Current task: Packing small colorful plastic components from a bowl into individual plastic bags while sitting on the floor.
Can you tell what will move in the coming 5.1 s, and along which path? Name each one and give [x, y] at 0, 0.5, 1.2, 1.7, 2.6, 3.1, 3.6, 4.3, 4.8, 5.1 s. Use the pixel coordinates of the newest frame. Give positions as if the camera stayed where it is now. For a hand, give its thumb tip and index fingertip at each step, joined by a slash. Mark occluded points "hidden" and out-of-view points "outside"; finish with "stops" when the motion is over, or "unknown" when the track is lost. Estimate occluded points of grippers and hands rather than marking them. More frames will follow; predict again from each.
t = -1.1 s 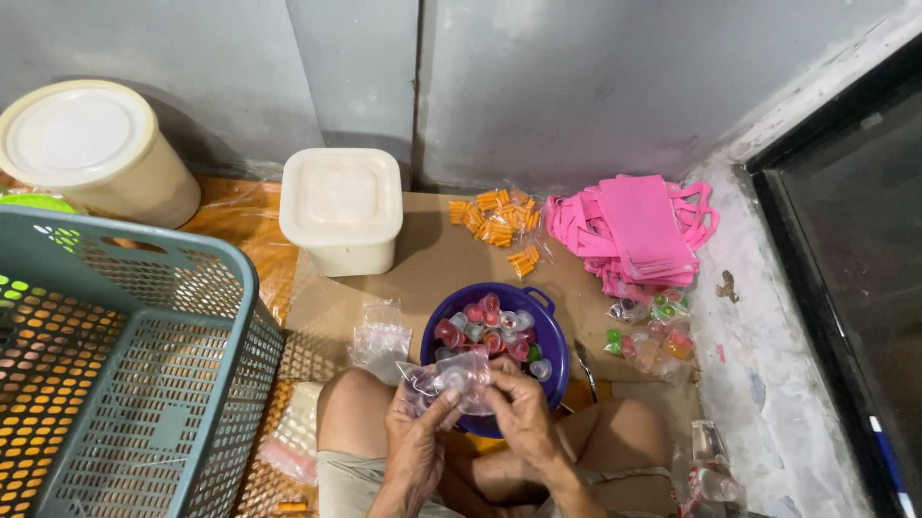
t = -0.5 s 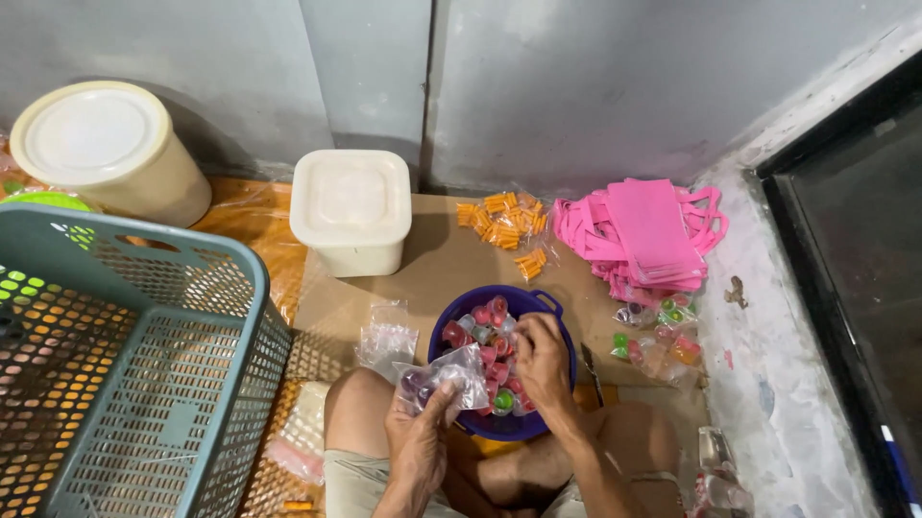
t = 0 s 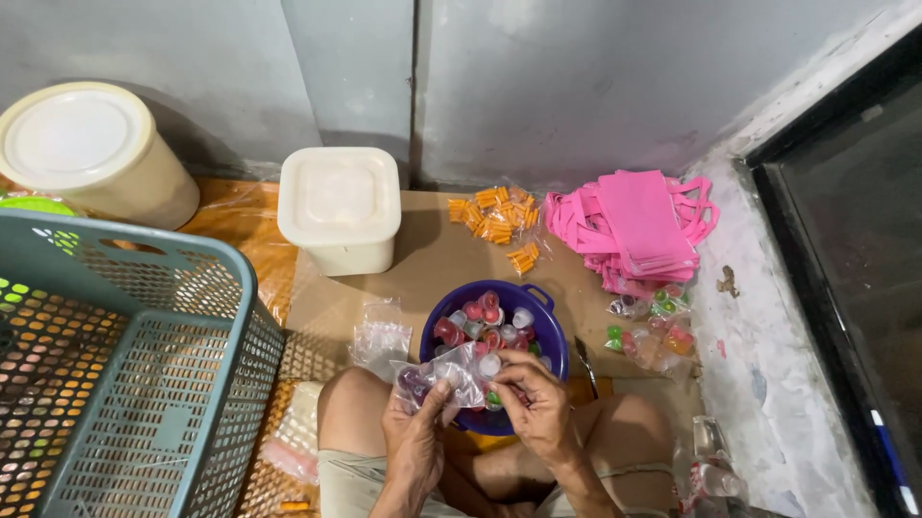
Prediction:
small clear zip bag with jelly cups: [439, 381] [441, 388] [437, 385] [454, 386] [475, 404] [476, 404] [475, 406] [484, 404] [498, 410] [492, 421]
translucent white jelly cup: [490, 366] [473, 384] hidden hidden hidden hidden hidden hidden hidden hidden
left hand: [447, 381]/[429, 369] [451, 386]/[431, 371] [446, 389]/[430, 371] [440, 390]/[442, 378] [468, 385]/[472, 390] [470, 386]/[476, 388] [476, 390]/[477, 390] [468, 383]/[471, 389] [485, 390]/[484, 400] [469, 399]/[468, 403]
right hand: [495, 383]/[493, 379] [481, 401]/[485, 391] [469, 403]/[469, 392] [477, 396]/[476, 394] [500, 378]/[511, 370] [494, 378]/[509, 371] [483, 383]/[499, 374] [501, 385]/[518, 377] [520, 394]/[535, 389] [519, 402]/[536, 401]

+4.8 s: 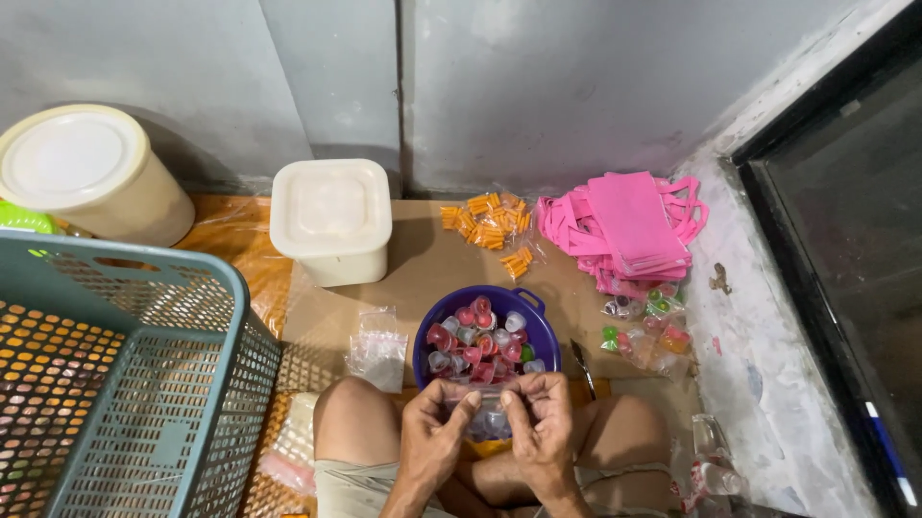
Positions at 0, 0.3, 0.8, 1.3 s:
small clear zip bag with jelly cups: [487, 414] [482, 425] [485, 434] [505, 421]
left hand: [474, 395]/[474, 405] [458, 404]/[458, 409] [456, 413]/[451, 419] [479, 401]/[472, 410]
right hand: [509, 398]/[523, 392] [508, 406]/[524, 404] [515, 405]/[535, 408] [517, 414]/[517, 399]

